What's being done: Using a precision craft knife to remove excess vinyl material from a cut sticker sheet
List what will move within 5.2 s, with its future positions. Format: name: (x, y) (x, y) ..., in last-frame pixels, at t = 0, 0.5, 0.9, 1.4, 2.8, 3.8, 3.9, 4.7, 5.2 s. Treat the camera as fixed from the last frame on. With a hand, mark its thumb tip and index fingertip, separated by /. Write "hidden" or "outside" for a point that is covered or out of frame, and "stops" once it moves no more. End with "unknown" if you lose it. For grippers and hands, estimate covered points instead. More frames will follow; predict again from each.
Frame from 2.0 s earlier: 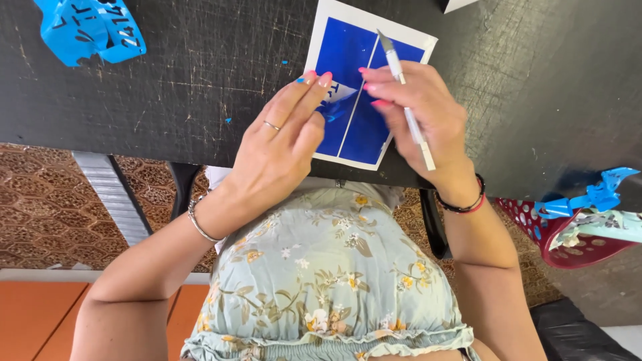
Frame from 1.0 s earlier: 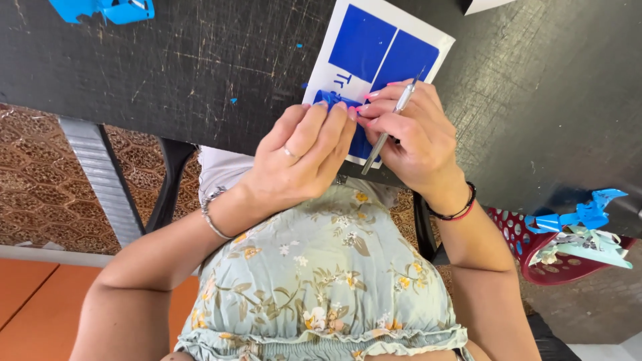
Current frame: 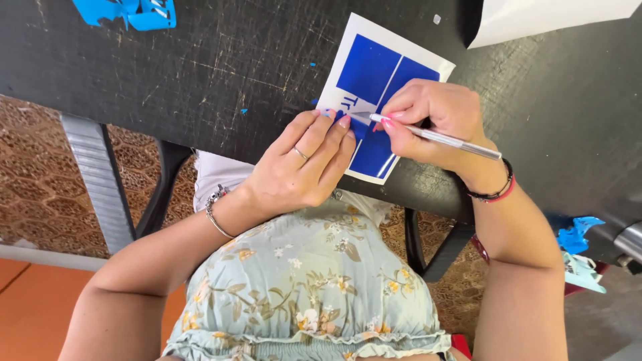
silver craft knife: (429, 134) (421, 140) (422, 140) (421, 138) (423, 143) (456, 163) (454, 188) (351, 188) (355, 186)
left hand: (347, 144)/(352, 137) (345, 145)/(353, 136) (347, 148)/(353, 140) (344, 151)/(351, 141) (345, 148)/(349, 144) (318, 118)/(357, 98) (316, 115)/(351, 92) (315, 114)/(339, 99) (325, 108)/(338, 96)
right hand: (377, 121)/(395, 122) (377, 119)/(395, 130) (379, 118)/(399, 132) (377, 120)/(393, 131) (377, 125)/(394, 135) (432, 133)/(422, 116) (426, 155)/(419, 142) (342, 162)/(351, 169) (349, 157)/(351, 163)

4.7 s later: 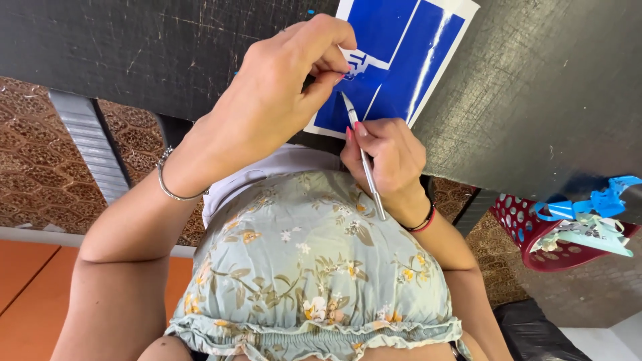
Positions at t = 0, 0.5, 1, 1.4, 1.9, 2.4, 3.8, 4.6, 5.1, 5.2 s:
silver craft knife: (363, 156) (368, 154) (363, 146) (361, 144) (365, 147) (366, 151) (398, 63) (400, 63) (413, 62) (408, 61)
blue vinyl sticker sheet on white backing: (389, 65) (393, 54) (394, 52) (393, 51) (393, 53) (393, 55) (385, 55) stops
left hand: (320, 74)/(346, 53) (331, 66)/(345, 49) (330, 66)/(346, 48) (340, 70)/(347, 48) (334, 66)/(347, 48) (336, 71)/(346, 49) (346, 131)/(341, 130) (351, 119)/(347, 118) (364, 108)/(356, 105) (365, 107)/(356, 104)
right hand: (353, 128)/(363, 135) (360, 123)/(363, 129) (356, 114)/(361, 120) (356, 112)/(361, 125) (360, 115)/(363, 120) (362, 120)/(366, 129) (336, 63)/(396, 28) (335, 69)/(395, 33) (352, 71)/(399, 31) (346, 74)/(397, 30)

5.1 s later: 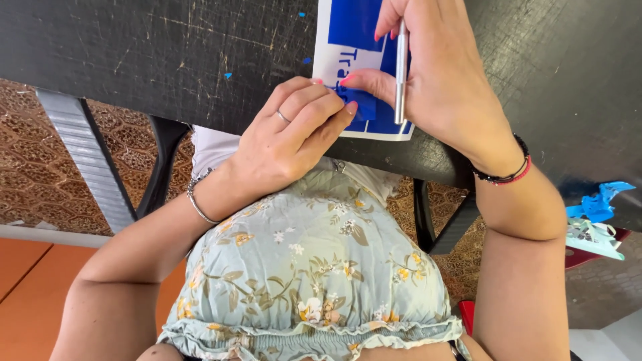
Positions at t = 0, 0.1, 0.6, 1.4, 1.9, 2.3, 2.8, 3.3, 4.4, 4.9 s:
silver craft knife: (402, 64) (398, 63) (394, 62) (474, 185) (363, 159) (363, 154) (375, 173) (416, 103) (396, 119) (396, 119)
left hand: (353, 110)/(345, 107) (354, 109)/(344, 106) (343, 117)/(341, 118) (331, 104)/(341, 90) (322, 102)/(341, 81) (325, 104)/(339, 79) (331, 126)/(338, 113) (324, 104)/(324, 102) (291, 74)/(303, 94) (283, 65)/(302, 91)
right hand: (341, 73)/(388, 33) (335, 76)/(387, 32) (334, 72)/(388, 36) (469, 158)/(436, 137) (346, 132)/(351, 141) (346, 126)/(352, 139) (359, 142)/(358, 149) (379, 87)/(374, 79) (366, 90)/(378, 101) (366, 91)/(381, 103)

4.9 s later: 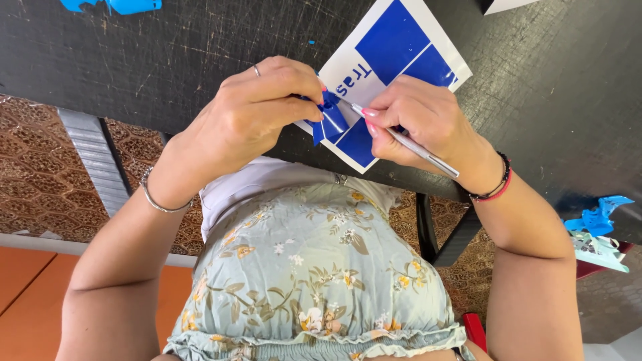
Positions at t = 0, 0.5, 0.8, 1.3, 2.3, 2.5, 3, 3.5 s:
left hand: (295, 89)/(311, 112) (296, 86)/(312, 112) (317, 111)/(317, 120) (319, 126)/(318, 135) (317, 126)/(317, 132) (322, 134)/(317, 133) (322, 138)/(317, 140) (316, 135)/(313, 139)

